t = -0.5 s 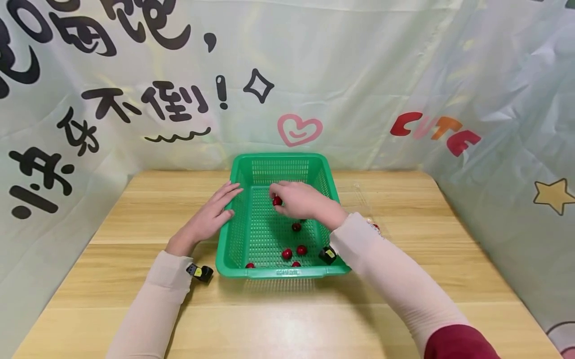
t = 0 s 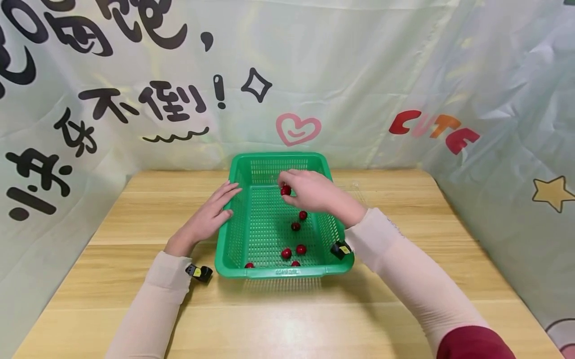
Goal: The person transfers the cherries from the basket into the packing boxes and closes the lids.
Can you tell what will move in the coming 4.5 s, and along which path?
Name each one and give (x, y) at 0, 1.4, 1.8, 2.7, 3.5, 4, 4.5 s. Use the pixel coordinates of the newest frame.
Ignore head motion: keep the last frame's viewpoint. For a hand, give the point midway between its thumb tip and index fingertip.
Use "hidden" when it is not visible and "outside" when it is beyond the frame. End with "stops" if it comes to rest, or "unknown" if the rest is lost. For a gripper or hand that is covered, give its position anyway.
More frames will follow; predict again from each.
red cherry: (286, 189) (321, 200) (325, 203) (351, 204) (365, 221) stops
right hand: (286, 194) (322, 205) (325, 208) (352, 207) (367, 224) stops

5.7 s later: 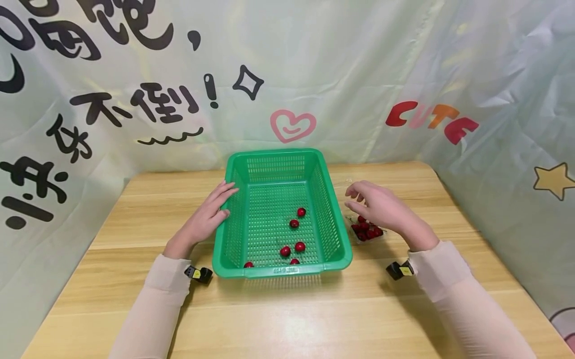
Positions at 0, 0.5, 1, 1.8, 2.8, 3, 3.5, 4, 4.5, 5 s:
right hand: (352, 201) (345, 203) (336, 190) (301, 181) (281, 204) (282, 210) (282, 218) (285, 219) (287, 221) (297, 223)

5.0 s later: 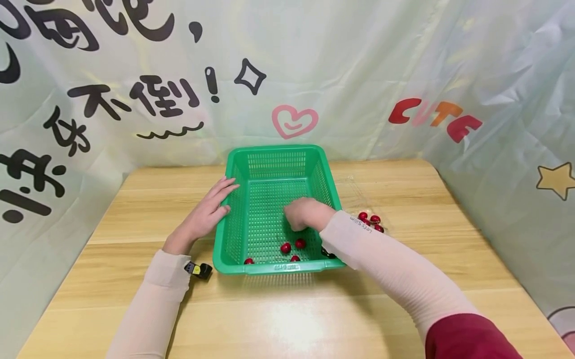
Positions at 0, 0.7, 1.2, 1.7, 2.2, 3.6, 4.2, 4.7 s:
red cherry: hidden hidden hidden hidden hidden (315, 190) (335, 195) (344, 195)
right hand: (298, 220) (318, 232) (318, 228) (301, 216) (296, 204) (318, 193) (337, 197) (345, 198)

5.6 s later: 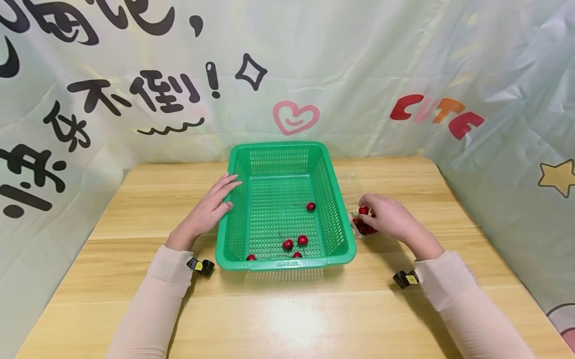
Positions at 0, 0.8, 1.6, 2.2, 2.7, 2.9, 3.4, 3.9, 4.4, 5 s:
right hand: (367, 211) (366, 205) (338, 192) (332, 192) (321, 184) (317, 181) (311, 183) (307, 181) (300, 190) (303, 189)

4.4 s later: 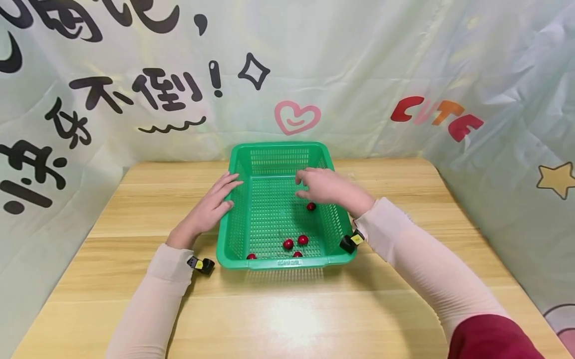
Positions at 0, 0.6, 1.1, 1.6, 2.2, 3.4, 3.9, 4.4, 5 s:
red cherry: (311, 206) (311, 206) (311, 206) hidden hidden (308, 177) (328, 172) (347, 178) (364, 192)
right hand: (301, 190) (305, 188) (305, 199) (312, 203) (316, 208) (312, 182) (330, 176) (347, 181) (365, 194)

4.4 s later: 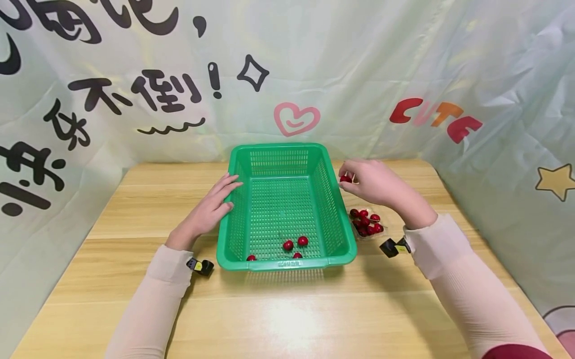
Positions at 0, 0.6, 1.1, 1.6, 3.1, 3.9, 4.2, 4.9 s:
red cherry: (346, 179) (363, 193) (373, 205) (374, 211) hidden hidden hidden hidden
right hand: (346, 182) (364, 195) (375, 206) (376, 210) (347, 193) (306, 194) (289, 198) (274, 211)

